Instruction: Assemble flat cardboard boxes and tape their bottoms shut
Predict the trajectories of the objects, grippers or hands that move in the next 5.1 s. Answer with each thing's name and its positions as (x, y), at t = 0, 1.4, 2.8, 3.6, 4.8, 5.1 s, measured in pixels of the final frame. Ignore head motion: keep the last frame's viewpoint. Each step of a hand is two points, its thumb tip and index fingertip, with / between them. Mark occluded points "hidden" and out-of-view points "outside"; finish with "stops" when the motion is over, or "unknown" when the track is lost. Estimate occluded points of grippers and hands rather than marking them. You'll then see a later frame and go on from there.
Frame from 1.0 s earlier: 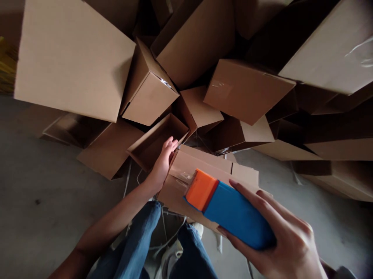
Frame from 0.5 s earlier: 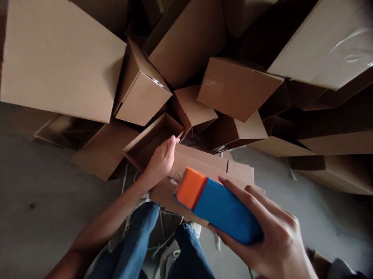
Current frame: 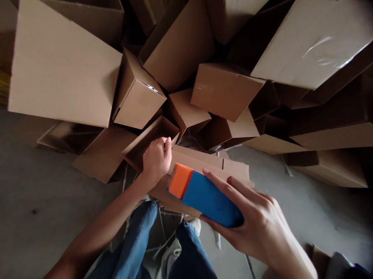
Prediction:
blue and orange tape dispenser: (201, 194) hidden (270, 219) (293, 230) (270, 223) (268, 222)
long brown cardboard box: (181, 182) (195, 188) (203, 195) (196, 188) (194, 186) (193, 185)
left hand: (167, 139)/(169, 146) (171, 142)/(169, 151) (195, 158)/(195, 152) (226, 170)/(220, 162) (229, 173)/(223, 171) (229, 173)/(223, 172)

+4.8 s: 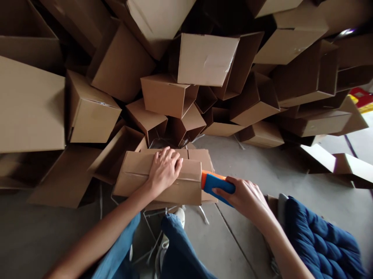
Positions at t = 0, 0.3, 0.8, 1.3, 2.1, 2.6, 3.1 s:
blue and orange tape dispenser: (216, 186) (215, 186) (218, 182) (220, 178) (215, 178) (211, 183) (201, 165)
left hand: (181, 159)/(180, 160) (182, 159)/(180, 160) (182, 159)/(180, 160) (183, 159)/(180, 160) (182, 160)/(179, 161) (181, 159)/(178, 160) (176, 153)/(178, 150)
right hand: (215, 187)/(223, 190) (215, 188)/(221, 189) (213, 181)/(222, 182) (211, 177)/(221, 176) (210, 176)/(219, 173) (206, 176)/(211, 179) (203, 172)/(204, 163)

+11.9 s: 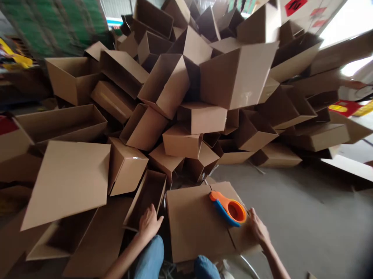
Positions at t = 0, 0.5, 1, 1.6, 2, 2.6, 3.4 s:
blue and orange tape dispenser: (228, 209) (228, 209) (228, 209) (228, 209) (228, 209) (228, 209) (203, 213)
foldable brown cardboard box: (205, 222) (205, 222) (205, 222) (186, 223) (184, 221) (183, 220) (178, 218)
narrow open cardboard box: (146, 199) (146, 191) (143, 184) (137, 184) stops
left hand: (159, 217)/(155, 210) (153, 202)/(152, 204) (140, 193)/(138, 195) (141, 207)/(144, 201) (148, 212)/(143, 208) (167, 249)/(164, 212) (164, 260)/(167, 217)

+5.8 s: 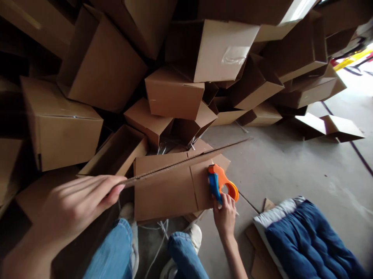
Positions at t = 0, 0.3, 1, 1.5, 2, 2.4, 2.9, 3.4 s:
blue and orange tape dispenser: (221, 184) (217, 184) (211, 184) stops
foldable brown cardboard box: hidden (154, 165) (158, 173) (154, 172) (156, 176) (157, 173) (145, 191) (148, 196)
right hand: (214, 194)/(216, 191) (215, 190)/(224, 178) (168, 185)/(195, 162) (165, 173)/(185, 151) (163, 177)/(171, 157) (164, 176)/(167, 171) (173, 202)/(172, 184) (191, 199)/(186, 184)

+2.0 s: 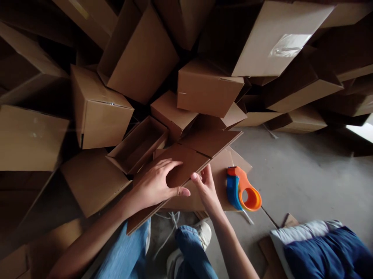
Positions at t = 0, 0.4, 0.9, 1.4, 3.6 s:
foldable brown cardboard box: (181, 169) (183, 167) (177, 182) (178, 187) (206, 177)
left hand: (191, 191)/(182, 162) (184, 182)/(181, 158) (147, 155)/(150, 137) (145, 160)/(127, 120) (173, 145)/(168, 131)
right hand: (191, 171)/(196, 153) (191, 170)/(191, 166) (204, 198)/(202, 180) (221, 199)/(215, 183) unknown

